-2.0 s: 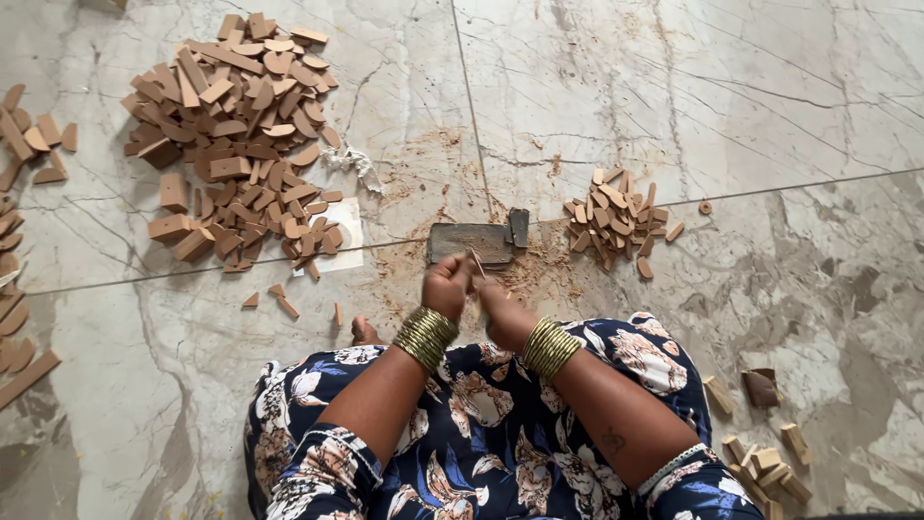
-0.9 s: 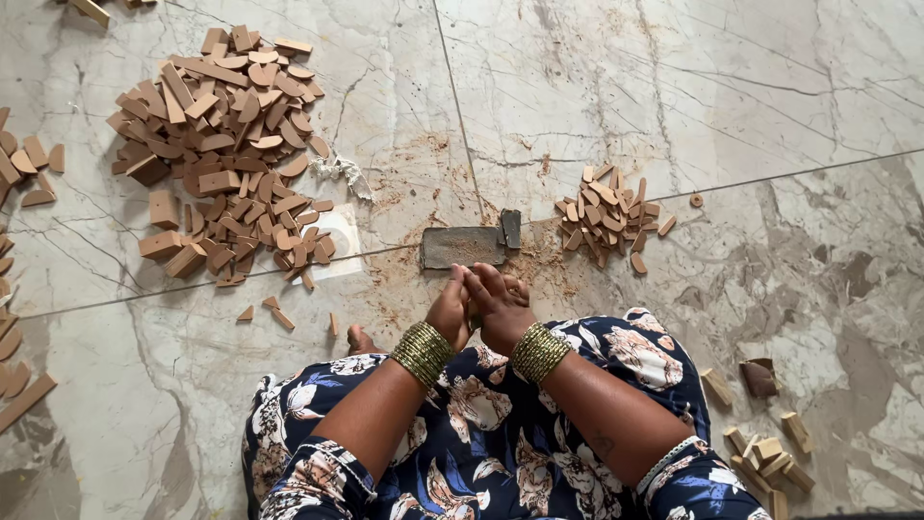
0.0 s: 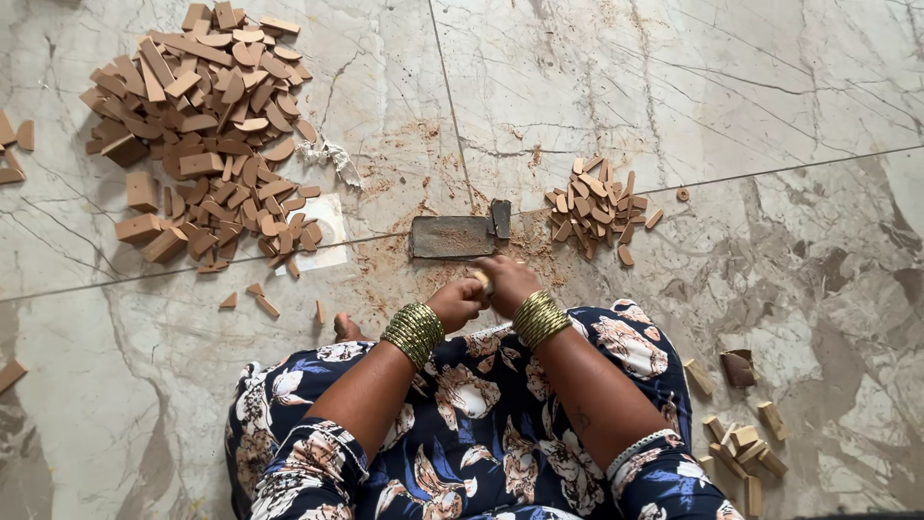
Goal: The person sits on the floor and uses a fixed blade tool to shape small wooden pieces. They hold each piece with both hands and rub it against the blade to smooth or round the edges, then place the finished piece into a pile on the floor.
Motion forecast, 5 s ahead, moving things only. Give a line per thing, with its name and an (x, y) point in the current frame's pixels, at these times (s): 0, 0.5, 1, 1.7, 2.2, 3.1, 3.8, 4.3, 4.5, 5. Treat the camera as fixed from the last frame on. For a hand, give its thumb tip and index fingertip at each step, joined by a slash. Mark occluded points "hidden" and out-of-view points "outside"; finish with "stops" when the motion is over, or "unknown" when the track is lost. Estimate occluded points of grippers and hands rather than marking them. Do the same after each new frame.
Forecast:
small sanding block with dark sandpaper: (482, 282) (479, 285) (486, 268) (477, 282) (468, 295) (494, 263) (472, 284) (470, 283) (471, 278) (487, 262)
small rounded wooden piece: (472, 278) (469, 276) (466, 275) hidden hidden (476, 276) (460, 275) (459, 269) (445, 259) (460, 264)
left hand: (486, 306)/(489, 304) (470, 295)/(474, 299) (463, 267)/(467, 280) (474, 283)/(483, 281) (467, 276)/(471, 264) (471, 275)/(480, 274) (457, 263)/(461, 263) (445, 264)/(448, 261) (431, 252)/(434, 250) (447, 258)/(450, 257)
right hand: (482, 293)/(472, 261) (480, 290)/(470, 272) (488, 269)/(477, 237) (484, 280)/(468, 255) (473, 294)/(462, 266) (501, 275)/(491, 241) (482, 288)/(471, 257) (483, 292)/(471, 256) (488, 278)/(474, 254) (492, 267)/(481, 236)

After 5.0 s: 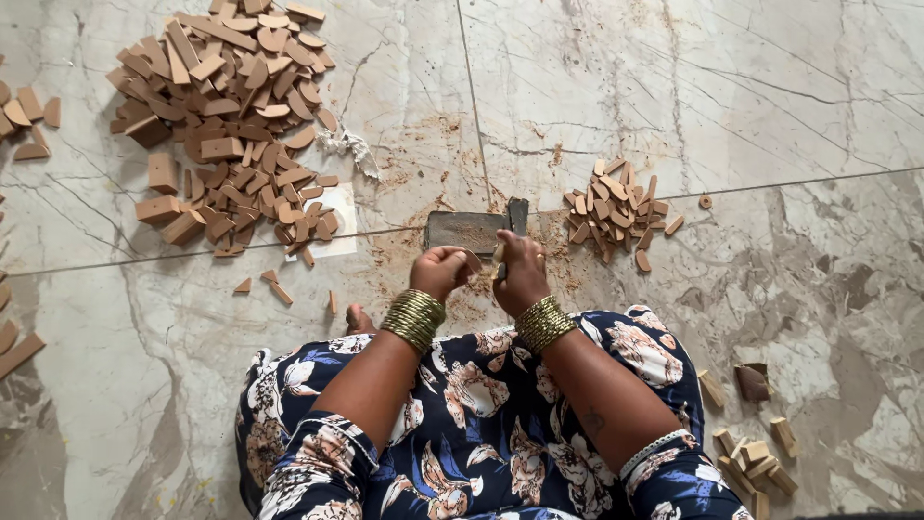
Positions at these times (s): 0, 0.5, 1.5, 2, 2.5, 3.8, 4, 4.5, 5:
small sanding block with dark sandpaper: (500, 260) (490, 271) (569, 217) (376, 301) (564, 259) (478, 271) (486, 259) (488, 264) (483, 272)
small narrow wooden piece: (333, 302) (333, 302) (333, 302) hidden hidden (471, 268) (477, 264) (475, 275) (475, 277)
left hand: (460, 253)/(463, 253) (483, 259)/(481, 260) (531, 251)/(532, 238) (574, 251)/(573, 234) (529, 243)/(532, 224) (460, 256)/(464, 263) (471, 262)/(477, 270) (473, 264)/(483, 267) (477, 275)/(481, 271)
right hand: (505, 265)/(495, 234) (498, 281)/(488, 243) (556, 215)/(569, 214) (380, 296)/(355, 292) (535, 264)/(531, 252) (477, 262)/(467, 240) (497, 263)/(480, 240) (499, 269)/(483, 245) (491, 276)/(478, 246)

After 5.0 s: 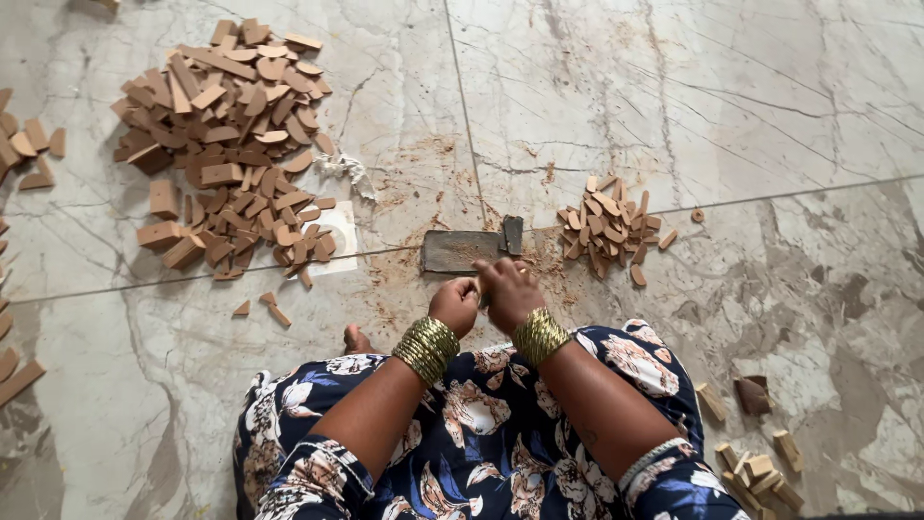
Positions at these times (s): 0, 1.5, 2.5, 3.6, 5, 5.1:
small sanding block with dark sandpaper: (481, 289) (480, 289) (488, 275) (496, 271) (615, 237) (626, 239)
left hand: (475, 292)/(479, 287) (471, 282)/(477, 279) (464, 276)/(474, 282) (469, 272)/(474, 285) (488, 255)/(480, 249) (494, 256)/(487, 250)
right hand: (489, 292)/(476, 263) (484, 296)/(481, 271) (495, 274)/(489, 243) (502, 279)/(492, 251) (581, 219)/(592, 214) (607, 216)/(618, 214)

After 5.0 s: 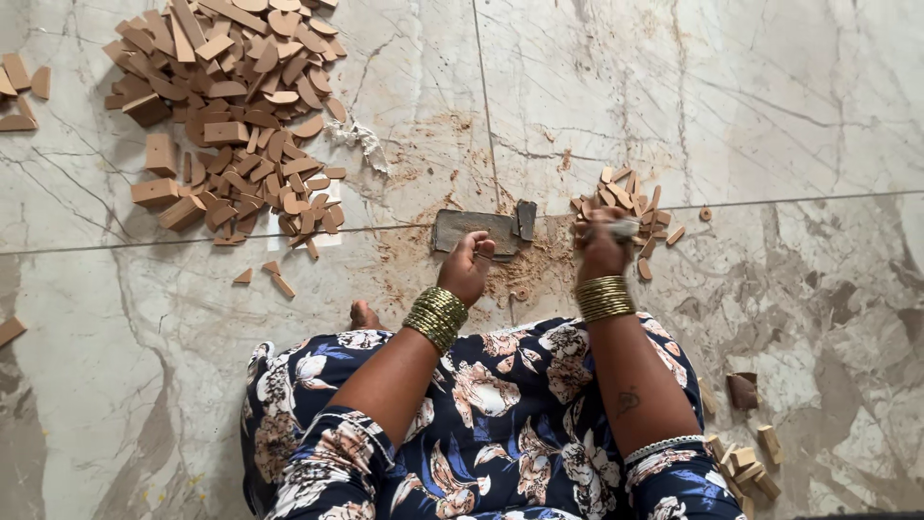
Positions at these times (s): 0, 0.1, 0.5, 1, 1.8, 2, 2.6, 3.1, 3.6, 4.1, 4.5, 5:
small sanding block with dark sandpaper: (621, 230) (631, 232) (503, 242) (352, 254) (580, 272) (536, 262) (484, 273) (505, 268) (501, 273) (491, 270) (497, 264) (509, 256)
small flat curved wooden piece: hidden hidden hidden hidden (549, 255) (503, 252) (473, 280) (493, 269) (488, 267) stops
left hand: (495, 239)/(484, 232) (500, 240)/(490, 233) (547, 204)/(545, 196) (543, 191)/(553, 186) (541, 255)/(542, 250) (502, 254)/(505, 249) (476, 275)/(477, 285) (499, 279)/(505, 281) (498, 274)/(504, 278) (488, 263)/(492, 261) (488, 267)/(494, 254) (484, 263)/(483, 259)
right hand: (589, 209)/(600, 205) (614, 208)/(626, 207) (543, 206)/(531, 203) (352, 246)/(328, 237) (559, 276)/(558, 252) (515, 272)/(510, 247) (494, 278)/(495, 265) (501, 270)/(502, 267) (498, 274)/(500, 265) (492, 276)/(494, 246) (493, 270)/(497, 246) (506, 254)/(503, 238)

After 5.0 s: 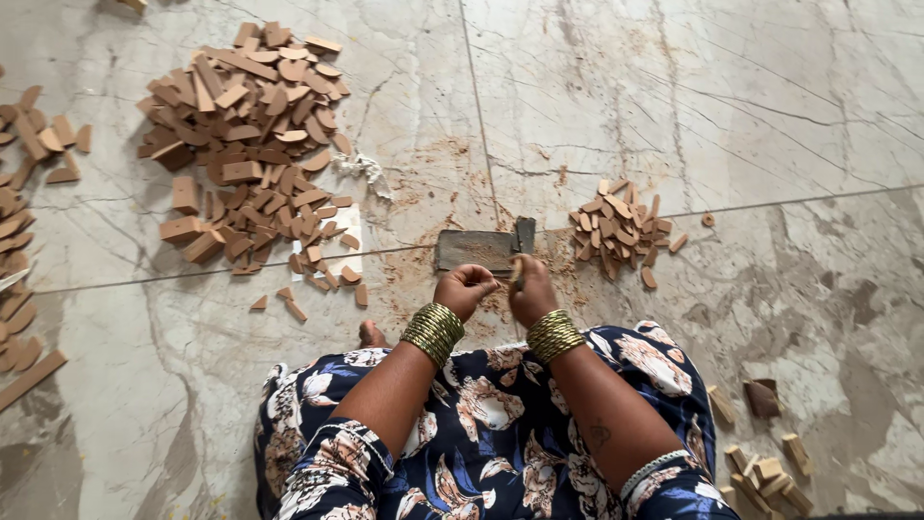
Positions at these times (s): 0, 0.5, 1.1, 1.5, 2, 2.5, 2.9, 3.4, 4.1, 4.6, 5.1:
small sanding block with dark sandpaper: (517, 273) (511, 273) (507, 277) (498, 287) (488, 294) (484, 293) (510, 272) (511, 275) (492, 290) (503, 275) (506, 277)
left hand: (493, 281)/(491, 277) (482, 274)/(482, 262) (485, 270)/(488, 268) (496, 286)/(503, 285) (490, 277)/(497, 283) (478, 277)/(488, 282) (477, 275)/(485, 280) (484, 276)/(496, 279) (474, 280)/(482, 284) stops
right hand: (514, 271)/(510, 255) (511, 276)/(511, 249) (518, 280)/(517, 252) (503, 291)/(494, 265) (497, 301)/(484, 268) (493, 296)/(480, 264) (516, 280)/(510, 247) (515, 289)/(516, 257) (501, 285)/(491, 257) (512, 280)/(503, 251) (517, 302)/(512, 261)

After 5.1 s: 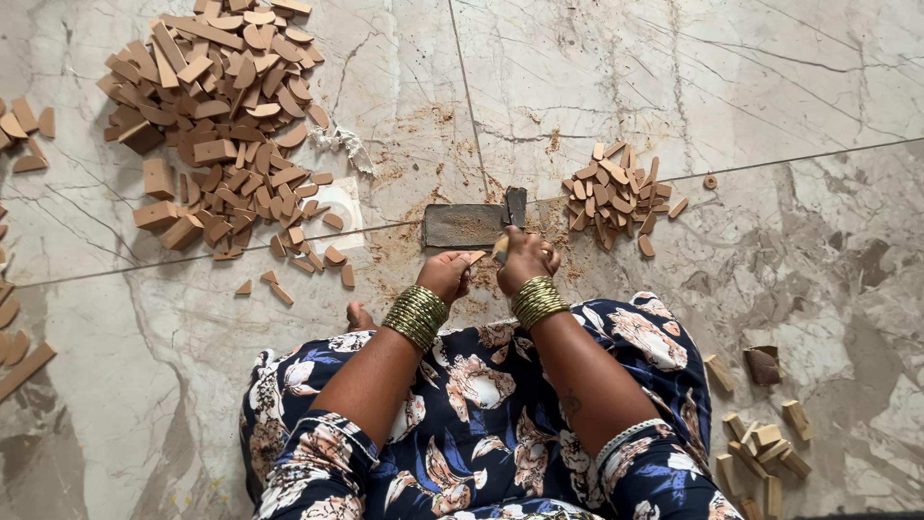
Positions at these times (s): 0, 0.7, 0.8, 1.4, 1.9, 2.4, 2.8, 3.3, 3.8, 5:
small sanding block with dark sandpaper: (501, 248) (490, 249) (480, 260) (482, 263) (484, 259) (634, 205) (507, 234) (374, 263) hidden (523, 234)
left hand: (469, 254)/(477, 258) (468, 253)/(470, 251) (471, 254)/(474, 252) (468, 251)/(473, 249) (471, 253)/(476, 246) (494, 258)/(496, 249) (543, 230)/(542, 219) (556, 209)/(562, 196) (557, 216)/(565, 204) (499, 254)/(505, 256)
right hand: (513, 274)/(507, 232) (496, 260)/(486, 226) (489, 271)/(472, 238) (491, 271)/(485, 251) (480, 254)/(480, 237) (621, 180)/(645, 161) (488, 243)/(483, 236) (380, 259)/(379, 250) (533, 251)/(535, 236) (523, 249)/(522, 220)

